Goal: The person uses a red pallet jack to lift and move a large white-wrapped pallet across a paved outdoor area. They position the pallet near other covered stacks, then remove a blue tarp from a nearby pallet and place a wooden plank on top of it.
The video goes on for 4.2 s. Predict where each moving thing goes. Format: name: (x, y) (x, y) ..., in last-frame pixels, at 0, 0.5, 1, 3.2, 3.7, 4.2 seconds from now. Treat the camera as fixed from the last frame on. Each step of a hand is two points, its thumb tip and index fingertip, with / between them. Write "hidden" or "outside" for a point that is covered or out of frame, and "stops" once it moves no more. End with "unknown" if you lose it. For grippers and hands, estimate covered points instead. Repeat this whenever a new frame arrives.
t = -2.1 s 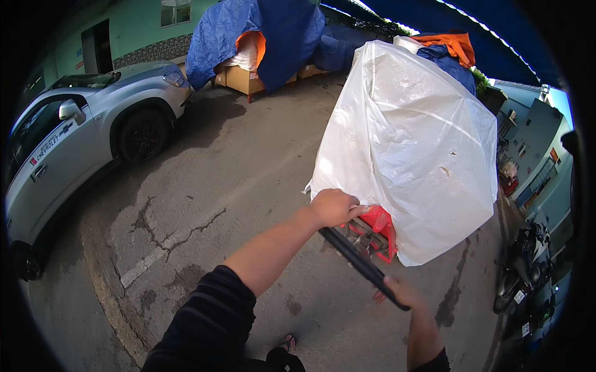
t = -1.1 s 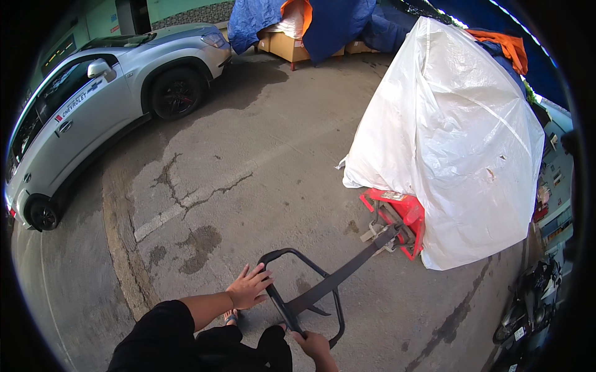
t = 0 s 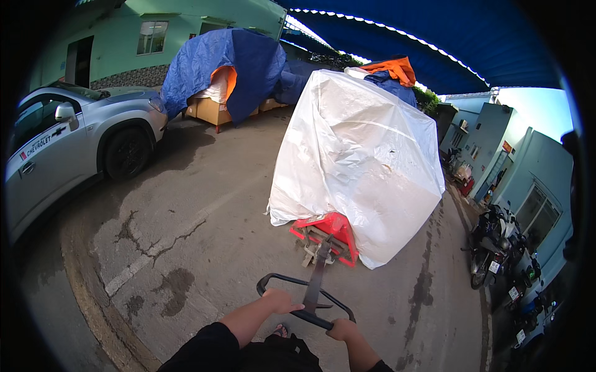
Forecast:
red pallet jack: (325, 242) (330, 275) (348, 341) (385, 358) (471, 319) (464, 292)
white plastic-wrapped pallet load: (359, 163) (371, 187) (403, 264) (356, 234) (469, 219) (441, 201)
left hand: (304, 307)/(284, 306) (280, 359)/(255, 352) outside (463, 253)/(444, 255) (474, 233)/(468, 235) (461, 225)/(455, 226)
right hand: (328, 334)/(332, 330) outside outside unknown

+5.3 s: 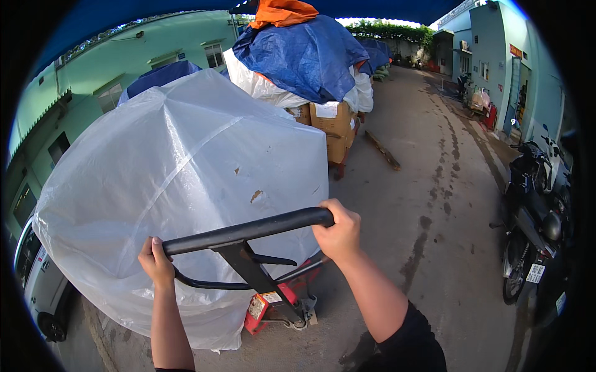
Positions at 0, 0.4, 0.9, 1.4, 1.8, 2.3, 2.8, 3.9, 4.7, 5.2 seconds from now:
red pallet jack: (272, 296) (279, 226) (237, 197) (199, 199) (165, 223) (140, 242) (134, 235) (136, 240) (138, 243) (137, 222)
white plastic-wrapped pallet load: (182, 200) (206, 146) (173, 148) (176, 144) (156, 158) (125, 187) (132, 176) (125, 185) (112, 199) (129, 172)
left hand: (152, 236)/(162, 248) (164, 225)/(172, 240) (217, 197)/(199, 195) (153, 230)/(141, 225) (117, 240)/(108, 238) (103, 230)/(98, 233) (93, 229)/(90, 230) (96, 223)/(94, 224) (106, 227)/(104, 227) (98, 214)/(96, 215)
right hand: (316, 214)/(320, 208) (276, 157)/(277, 152) (226, 140)/(232, 142) (167, 164)/(173, 164) (143, 178)/(147, 177) (140, 179)/(144, 178) (135, 189)/(136, 187) (138, 189)/(139, 188) (150, 173)/(152, 173) (140, 172)/(143, 171)

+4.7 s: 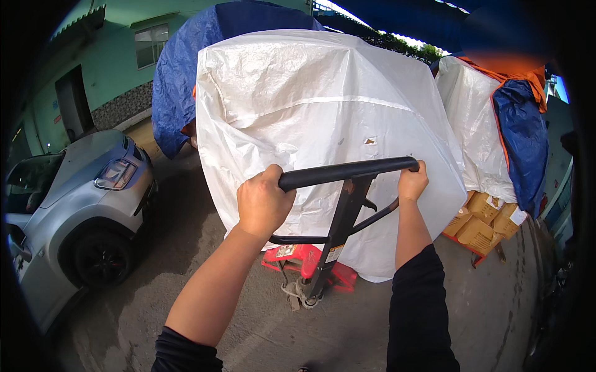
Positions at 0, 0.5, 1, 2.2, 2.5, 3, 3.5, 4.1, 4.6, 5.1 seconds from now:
red pallet jack: (324, 259) (347, 221) (331, 213) (299, 167) (308, 164) (328, 168) (311, 168) (322, 159) (316, 165) (303, 169)
white plastic-wrapped pallet load: (326, 144) (370, 129) (347, 132) (297, 130) (299, 127) (311, 129) (293, 126) (307, 126) (304, 132) (282, 128)
left hand: (285, 185)/(278, 181) (269, 142)/(263, 141) (262, 131)/(256, 129) (274, 131)/(270, 132) (277, 133)/(273, 134) (300, 135)/(297, 135) (284, 135)/(280, 134) (290, 131)/(286, 130) stops
right hand: (408, 162)/(410, 165) (377, 144)/(382, 146) (375, 142)/(379, 143) (353, 135)/(358, 135) (349, 137)/(352, 137) (356, 141)/(357, 141) (350, 139)/(352, 140) (346, 140)/(347, 140) (347, 144)/(350, 146) (352, 137)/(355, 140)

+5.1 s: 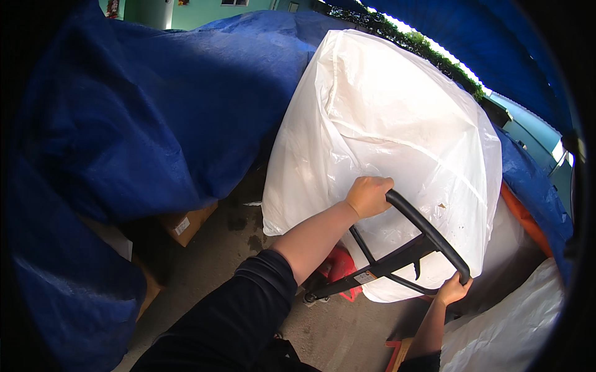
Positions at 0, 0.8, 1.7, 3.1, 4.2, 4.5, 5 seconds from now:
red pallet jack: (346, 276) (305, 231) (314, 224) (307, 341) (302, 369) outside outside
white plastic-wrapped pallet load: (386, 163) (362, 133) (376, 125) (381, 298) (392, 192) stops
left hand: (387, 200)/(383, 193) (401, 243)/(404, 233) (389, 256)/(393, 252) outside outside outside outside
right hand: (461, 271)/(460, 276) (482, 303)/(482, 305) (467, 310)/(474, 305) outside outside outside outside

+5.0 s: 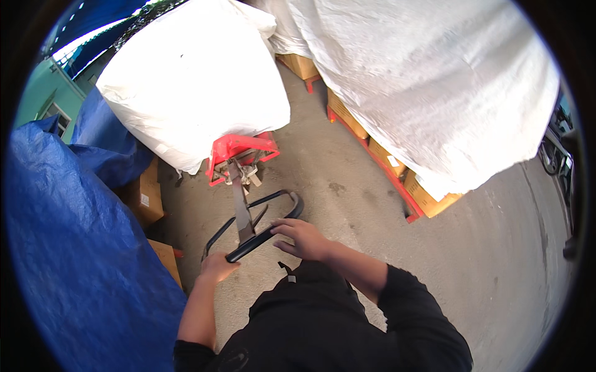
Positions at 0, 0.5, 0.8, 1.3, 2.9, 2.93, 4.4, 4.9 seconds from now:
red pallet jack: (237, 160) (273, 214) (340, 252) (422, 299) (537, 269) (536, 268) (528, 229) (529, 220)
left hand: (239, 266)/(231, 264) (267, 370)/(255, 371) outside (514, 319)/(515, 328) (570, 244)/(567, 249) (570, 238)/(567, 243) unknown
right hand: (281, 246)/(281, 235) (430, 354)/(426, 356) (447, 361)/(443, 361) (499, 351)/(496, 353) (559, 239)/(557, 239) (561, 238)/(559, 238) unknown

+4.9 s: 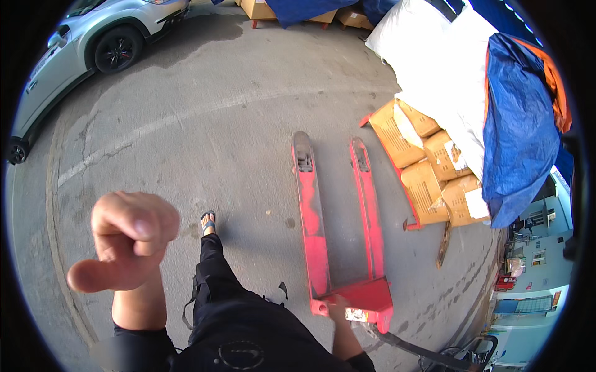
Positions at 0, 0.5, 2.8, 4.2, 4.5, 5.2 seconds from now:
blue and orange tarp: (521, 126) (521, 126) (485, 58) (434, 1) (439, 13) (408, 32)
left hand: (74, 288)/(143, 233) (263, 84)/(266, 79) (425, 31)/(430, 30) outside outside (400, 10)/(409, 10)
right hand: (327, 307)/(337, 301) (327, 180)/(329, 185) (462, 35)/(468, 41) outside outside outside

